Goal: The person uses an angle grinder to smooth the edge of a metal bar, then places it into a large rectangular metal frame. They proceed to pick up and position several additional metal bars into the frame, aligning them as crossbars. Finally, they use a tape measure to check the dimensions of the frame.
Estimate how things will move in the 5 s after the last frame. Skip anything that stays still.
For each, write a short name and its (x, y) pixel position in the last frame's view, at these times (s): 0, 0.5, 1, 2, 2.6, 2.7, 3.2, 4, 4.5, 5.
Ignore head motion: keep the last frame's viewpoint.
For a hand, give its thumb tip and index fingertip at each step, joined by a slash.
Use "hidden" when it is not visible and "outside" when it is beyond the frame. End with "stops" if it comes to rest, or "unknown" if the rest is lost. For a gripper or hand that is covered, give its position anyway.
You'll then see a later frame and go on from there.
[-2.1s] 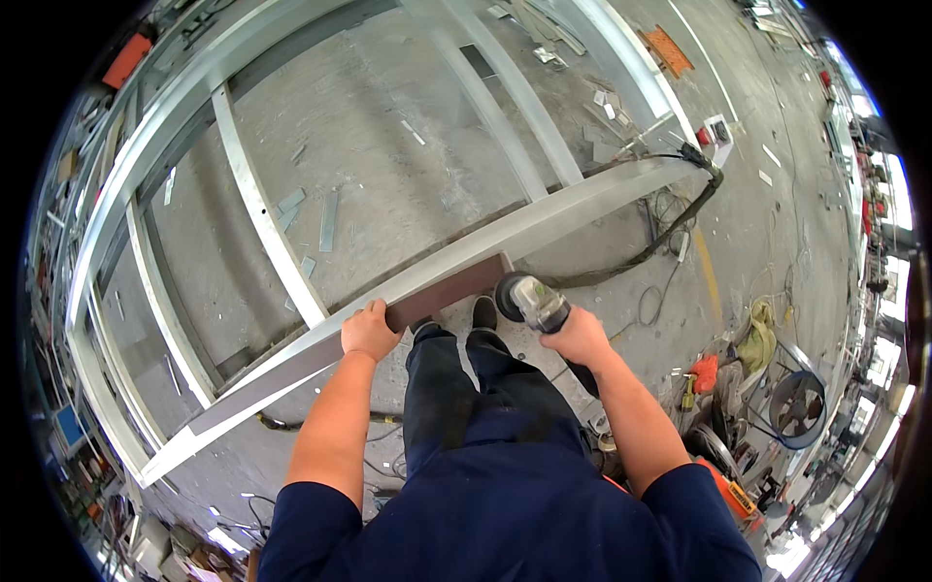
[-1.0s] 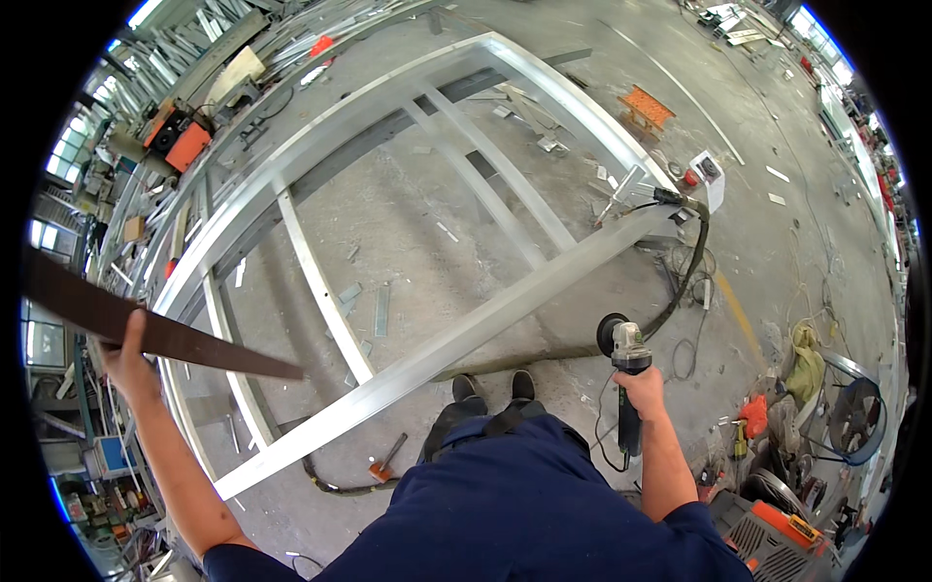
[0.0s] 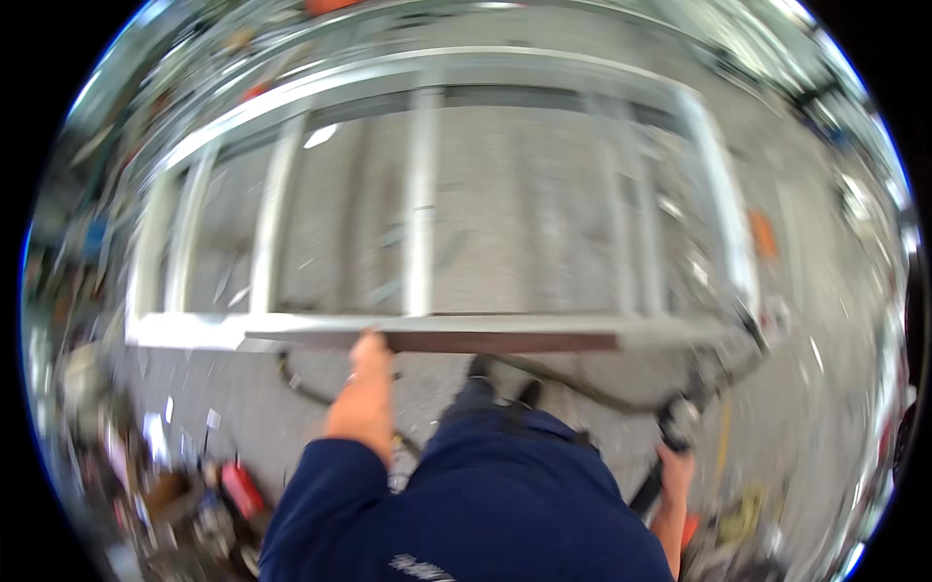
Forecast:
long brown metal bar: (408, 342) (414, 344) (468, 343) (478, 344) (477, 340) (478, 336) (477, 341) (479, 337) stops
corded angle grinder: (676, 436) (675, 428) (647, 392) (632, 381) (674, 410) (672, 409) (668, 400) (635, 385) (630, 392) (635, 378)
left hand: (365, 327)/(371, 335) (382, 330)/(378, 354) (514, 365)/(513, 324) (512, 357)/(507, 333) (515, 357)/(496, 333) (516, 347)/(498, 325) (505, 363)/(501, 335) (511, 352)/(500, 333) stops
right hand: (661, 446)/(664, 442) (664, 444)/(671, 433) (640, 409)/(650, 402) (628, 396)/(636, 392) (663, 424)/(669, 422) (662, 422)/(668, 420) (657, 413)/(662, 411) (630, 403)/(639, 398) (626, 409)/(636, 406) (631, 396)/(638, 392)

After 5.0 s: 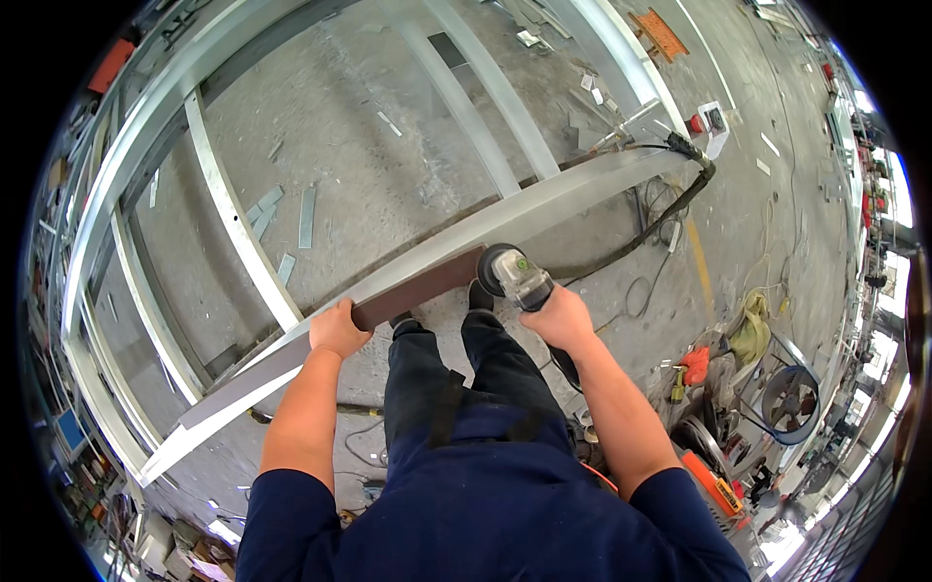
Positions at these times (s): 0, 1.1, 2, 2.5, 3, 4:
corded angle grinder: (529, 288) (588, 317) (600, 334) (599, 332) (592, 322) (520, 271)
right hand: (531, 317)/(542, 302) (576, 342)/(587, 332) (586, 355)/(595, 345) (585, 356)/(596, 343) (578, 349)/(590, 336) (519, 299)/(537, 288)

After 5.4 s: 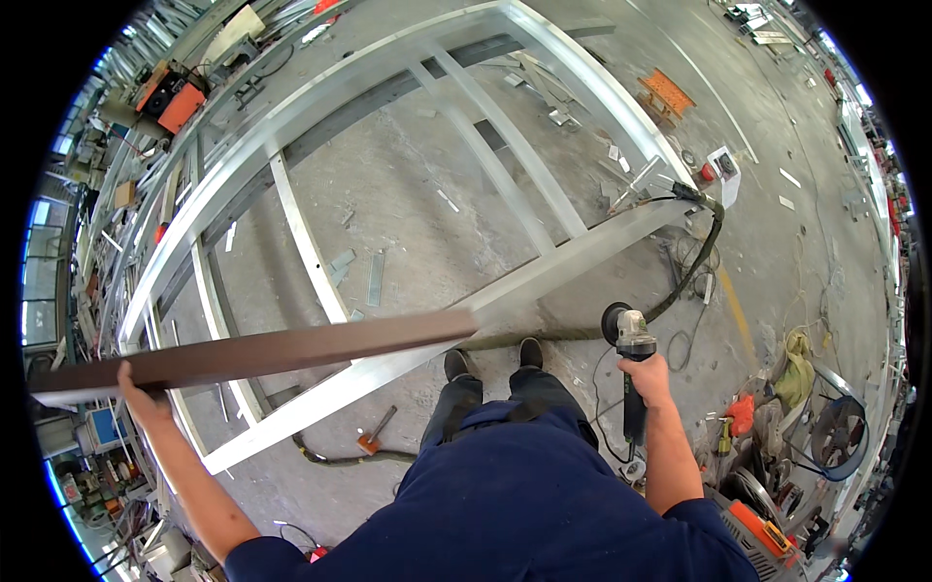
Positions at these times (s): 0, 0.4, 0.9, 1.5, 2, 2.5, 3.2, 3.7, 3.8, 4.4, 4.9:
long brown metal bar: (197, 362) (382, 370) (408, 366) (391, 366) (412, 356) (413, 355) (484, 327) stops
corded angle grinder: (635, 349) (639, 352) (629, 363) (602, 333) (567, 295) (617, 338) (673, 376) (704, 465) (709, 470) (742, 479) (770, 474)
left hand: (128, 364)/(138, 357) (304, 403)/(312, 399) (331, 395)/(336, 400) (446, 359)/(423, 323) (457, 350)/(444, 324) (455, 349)/(443, 324) (492, 350)/(477, 311) (661, 472)/(682, 457) (677, 468)/(692, 460) (732, 411)/(725, 402) (821, 273)/(815, 268)
right hand: (623, 363)/(630, 363) (627, 368)/(634, 366) (614, 380)/(623, 380) (594, 354)/(607, 351) (569, 316)/(582, 311) (614, 357)/(626, 354) (654, 384)/(658, 385) (713, 455)/(703, 450) (714, 462)/(705, 456) (756, 486)/(750, 478) (782, 486)/(774, 479)

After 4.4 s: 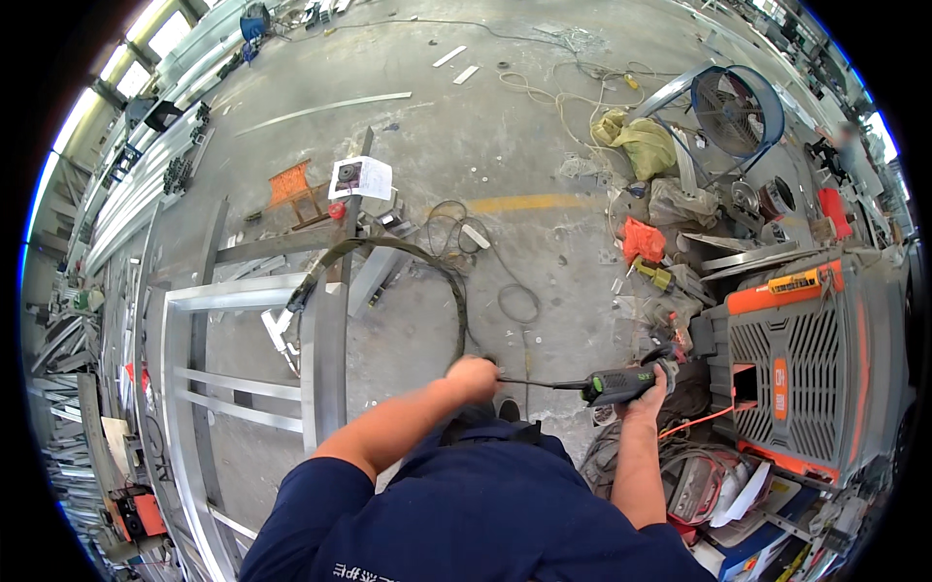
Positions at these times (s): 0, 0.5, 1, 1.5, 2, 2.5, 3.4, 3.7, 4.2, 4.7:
corded angle grinder: (629, 383) (686, 328) (631, 174) (530, 52) (431, 31) (342, 65) (315, 110) (319, 114) (321, 120) (339, 102)
left hand: (501, 383)/(489, 383) (431, 137)/(424, 145) (409, 105)/(403, 116) (400, 113)/(398, 122) (362, 99)/(367, 108) (331, 40)/(334, 45) (321, 47)/(326, 51) (364, 52)/(367, 60) (444, 29)/(455, 31) (454, 50)/(464, 57)
right hand: (658, 363)/(640, 367) (708, 295)/(696, 296) (636, 132)/(626, 139) (525, 24)/(517, 30) (419, 16)/(415, 23) (331, 57)/(333, 64) (299, 94)/(309, 89) (298, 105)/(306, 97) (311, 115)/(315, 111) (303, 97)/(312, 104)

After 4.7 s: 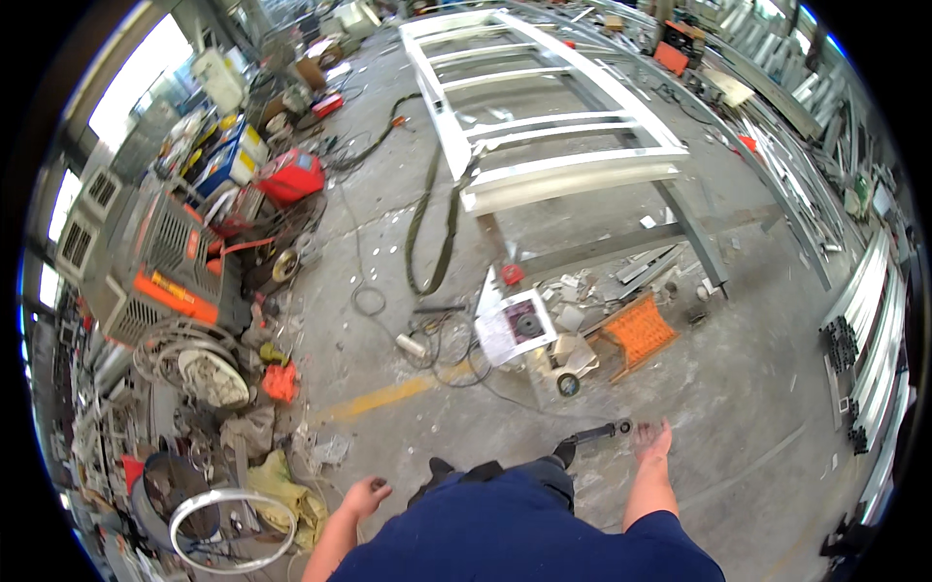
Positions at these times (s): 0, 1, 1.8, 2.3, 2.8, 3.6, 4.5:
long brown metal bar: (434, 90) (434, 90) (434, 90) (434, 90) (434, 90) (425, 84) (453, 35)
left hand: (389, 491)/(381, 485) (281, 440)/(282, 450) (234, 251)/(235, 255) (265, 201)/(262, 207) (301, 143)/(298, 147) (343, 78)/(339, 82) (454, 29)/(456, 37)
right hand: (662, 418)/(647, 421) (464, 346)/(470, 354) (375, 227)/(382, 234) (395, 152)/(401, 159) (406, 87)/(421, 83) (422, 84)/(430, 85) (418, 33)/(432, 34)

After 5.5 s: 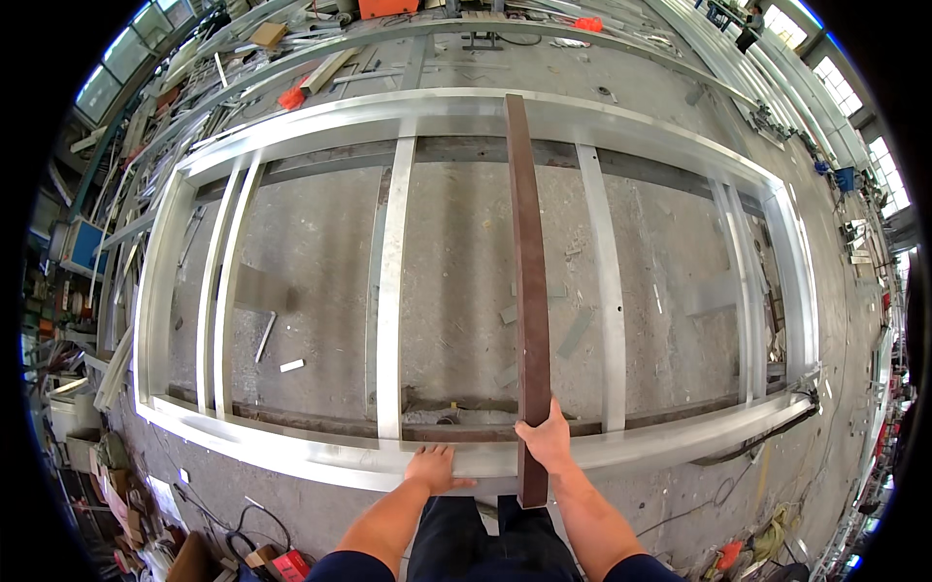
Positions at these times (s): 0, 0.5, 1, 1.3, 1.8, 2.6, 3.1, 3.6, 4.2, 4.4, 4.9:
long brown metal bar: (532, 303) (524, 295) (522, 308) (521, 310) (526, 312) (521, 295) (524, 272) (524, 277) (532, 289) stops
left hand: (473, 484)/(449, 447) (472, 487)/(448, 453) (470, 485)/(448, 447) (471, 486)/(450, 447) (471, 488)/(451, 449) (473, 486)/(452, 448) (473, 487)/(452, 450) (475, 487)/(453, 451) (394, 529)/(379, 523) outside (417, 579)/outside
right hand: (522, 423)/(546, 389) (510, 406)/(535, 375) (513, 401)/(534, 372) (515, 399)/(536, 370) (518, 395)/(539, 365) (513, 390)/(540, 380) (514, 392)/(538, 383) (513, 392)/(538, 379) (603, 447)/(623, 423) (646, 468)/(661, 453) (655, 451)/(660, 449)

